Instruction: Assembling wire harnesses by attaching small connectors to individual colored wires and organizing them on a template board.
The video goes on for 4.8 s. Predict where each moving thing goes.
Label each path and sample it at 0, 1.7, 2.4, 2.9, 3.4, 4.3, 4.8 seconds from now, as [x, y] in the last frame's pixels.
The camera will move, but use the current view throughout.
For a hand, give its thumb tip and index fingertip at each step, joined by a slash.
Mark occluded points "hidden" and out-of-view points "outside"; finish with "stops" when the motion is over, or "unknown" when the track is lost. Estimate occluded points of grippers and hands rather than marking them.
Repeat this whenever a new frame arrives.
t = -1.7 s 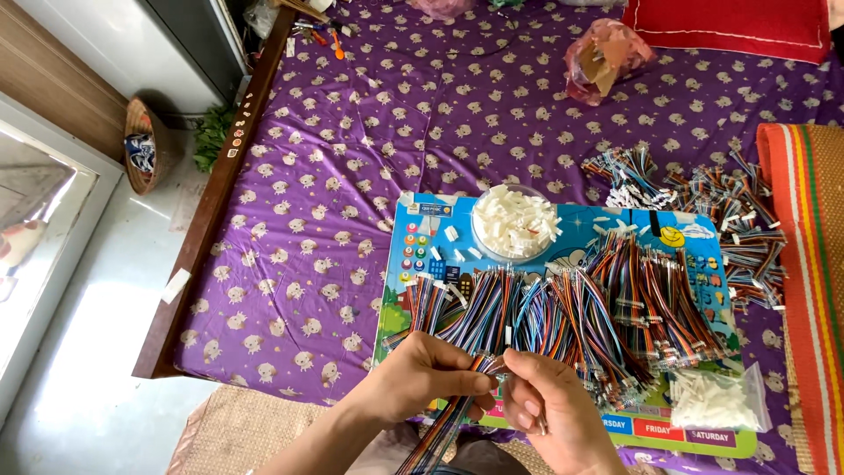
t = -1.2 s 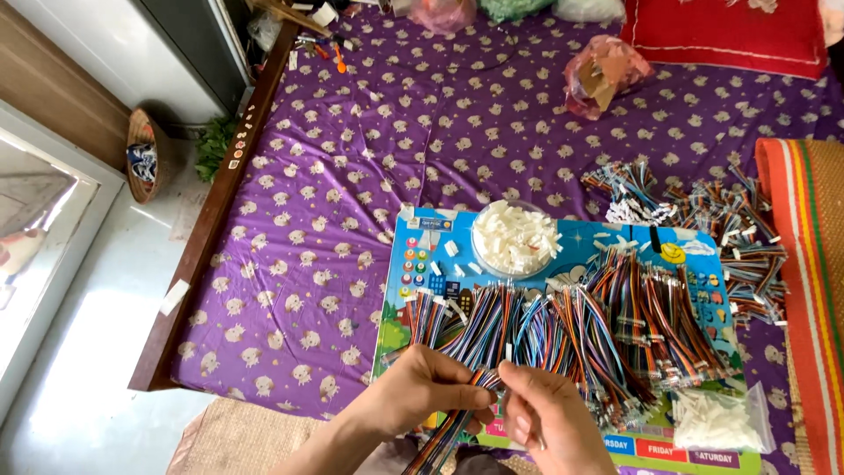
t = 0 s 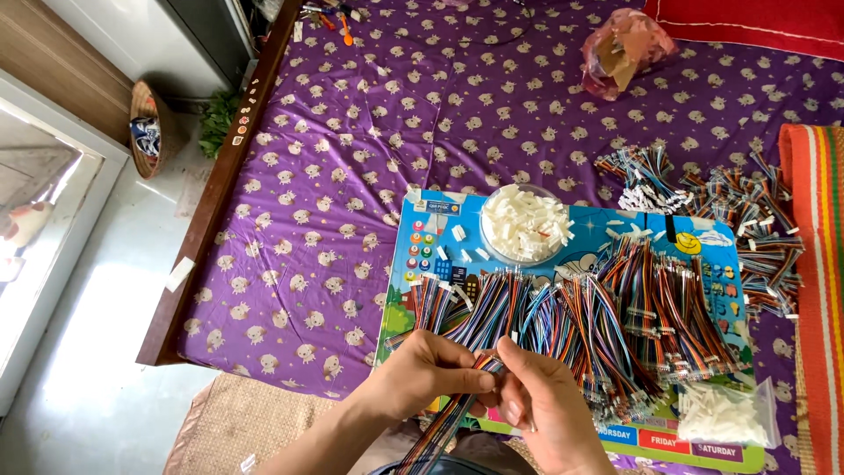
multicolored wire bundle: [447, 420] [468, 358] [433, 383] [432, 388] [412, 393] [406, 389] [403, 398]
handful of white connectors: [530, 422] hidden [522, 372] [526, 387] [531, 403] [534, 409] [532, 417]
left hand: [495, 382]/[493, 393] [495, 335]/[494, 349] [484, 353]/[487, 368] [489, 369]/[496, 375] [477, 377]/[471, 392] [468, 379]/[465, 391] [469, 394]/[463, 405]

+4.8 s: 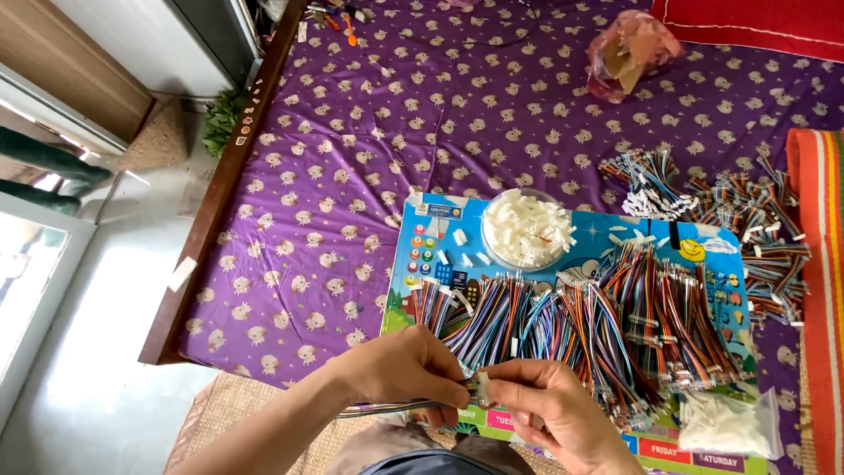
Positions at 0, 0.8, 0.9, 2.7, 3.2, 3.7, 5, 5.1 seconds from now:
multicolored wire bundle: [402, 405] [395, 424] [393, 426] hidden hidden [406, 409] [395, 399] [396, 401]
small white connector: [483, 387] [485, 402] [492, 393] hidden hidden [476, 370] [483, 383] [482, 385]
left hand: [469, 403]/[462, 414] [465, 421]/[458, 435] [465, 411]/[459, 426] unknown

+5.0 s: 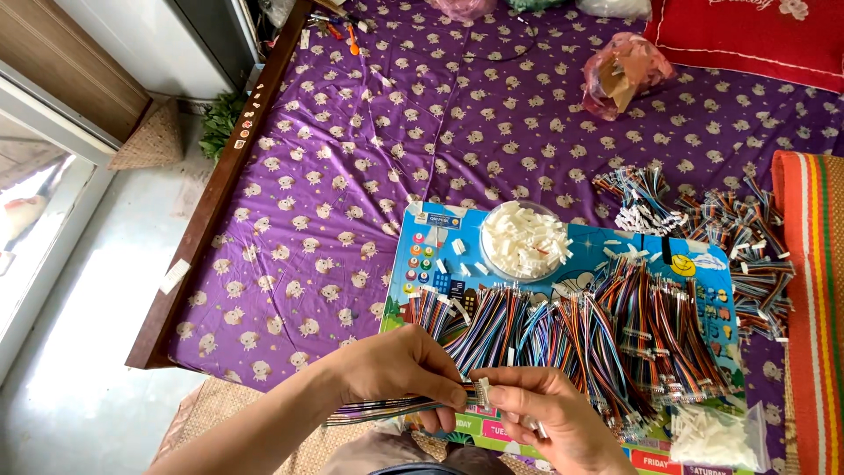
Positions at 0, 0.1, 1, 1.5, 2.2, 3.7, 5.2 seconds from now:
multicolored wire bundle: [396, 405] [396, 407] [393, 404] [395, 404] [383, 408] [304, 466] [41, 393]
small white connector: [483, 391] [482, 393] [478, 397] [480, 405] [465, 399] [385, 436] [103, 379]
handful of white connectors: [534, 426] [533, 427] [523, 402] [528, 403] [508, 398] hidden hidden
left hand: [465, 399]/[464, 411] [465, 405]/[461, 416] [461, 404]/[453, 417] [464, 410]/[458, 420] [450, 407]/[444, 421] [367, 455]/[361, 470] [20, 412]/[12, 419]
right hand: [491, 393]/[473, 380] [489, 394]/[471, 380] [482, 402]/[468, 388] [481, 407]/[471, 399] [467, 399]/[457, 392] [385, 443]/[380, 440] [96, 383]/[105, 374]

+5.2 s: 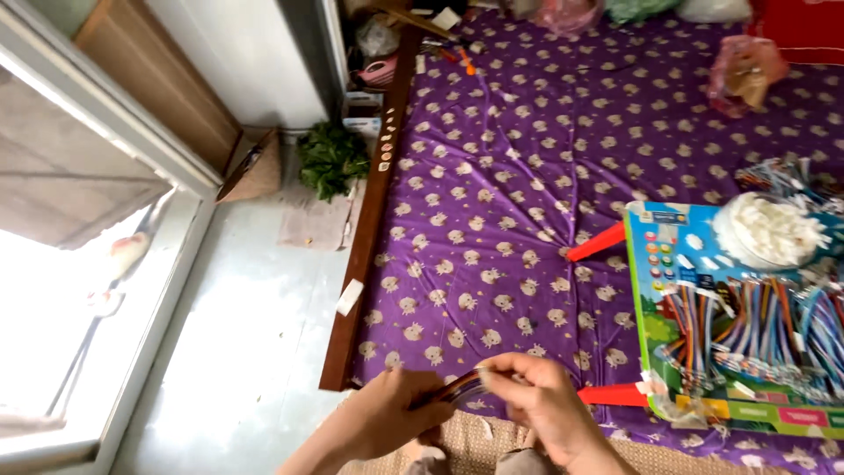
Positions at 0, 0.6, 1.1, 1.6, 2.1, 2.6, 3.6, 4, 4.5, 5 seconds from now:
multicolored wire bundle: [442, 393] [658, 350] [716, 341] [721, 337] hidden hidden hidden hidden hidden hidden
multicolored wire bundle: hidden hidden hidden hidden [808, 362] outside outside outside outside outside
left hand: [444, 410]/[439, 417] [656, 353]/[650, 368] [710, 357]/[713, 369] [719, 365]/[720, 375] [811, 339]/[801, 361] outside outside outside outside outside
right hand: [485, 381]/[476, 374] [766, 364]/[759, 365] [713, 348]/[742, 351] [709, 348]/[724, 367] [840, 368]/outside outside/[843, 390] outside outside outside outside

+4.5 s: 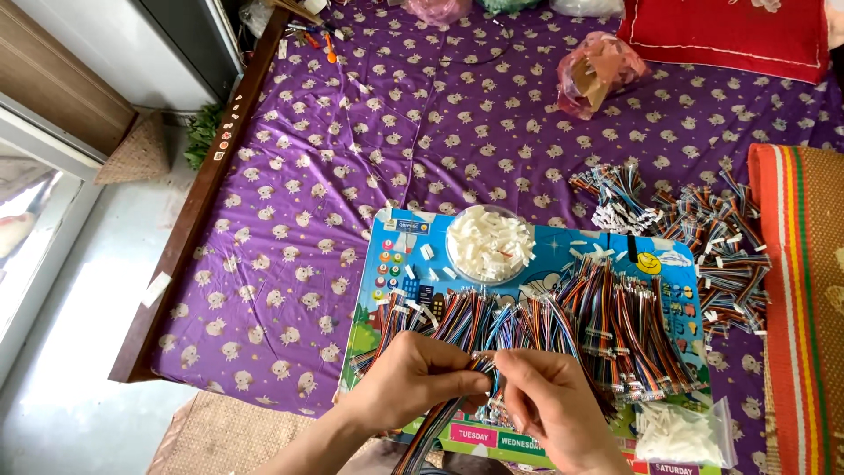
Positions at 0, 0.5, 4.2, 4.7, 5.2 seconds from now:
multicolored wire bundle: [438, 420] [435, 422] hidden hidden [476, 346]
left hand: [492, 384]/[464, 408] [482, 394]/[472, 408] outside [297, 105]/[289, 85] [328, 93]/[333, 91]
right hand: [502, 359]/[512, 410] [498, 360]/[494, 389] unknown

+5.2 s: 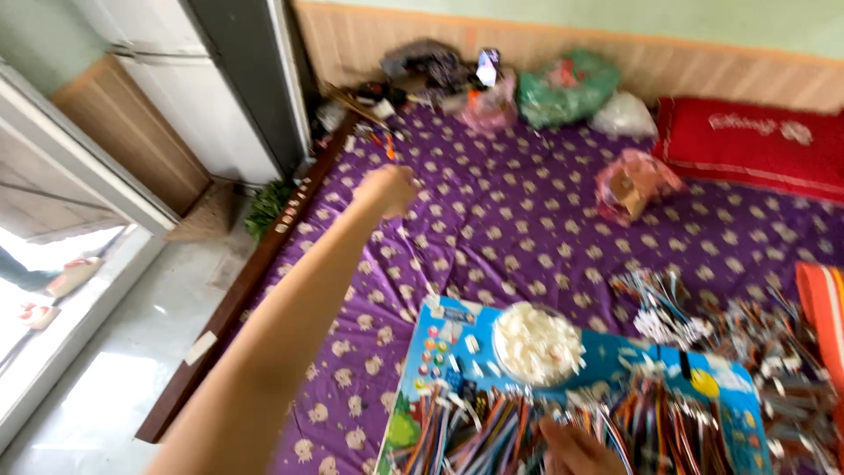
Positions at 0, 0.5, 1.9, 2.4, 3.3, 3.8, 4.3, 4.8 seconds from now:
multicolored wire bundle: [517, 453] outside outside outside outside [486, 471] outside outside
left hand: [398, 195]/[400, 193] [521, 452]/[516, 474] [505, 452]/[507, 463] [509, 459]/outside [412, 276]/[390, 244] [539, 435]/[537, 443] [533, 438]/[536, 461] [519, 447]/[514, 469]
right hand: [541, 420]/[561, 459] [514, 415]/[508, 420] [515, 420]/outside [513, 426]/[488, 453] [509, 430]/[504, 455] [546, 411]/[533, 421] [531, 422]/[516, 421] [515, 432]/[502, 433]

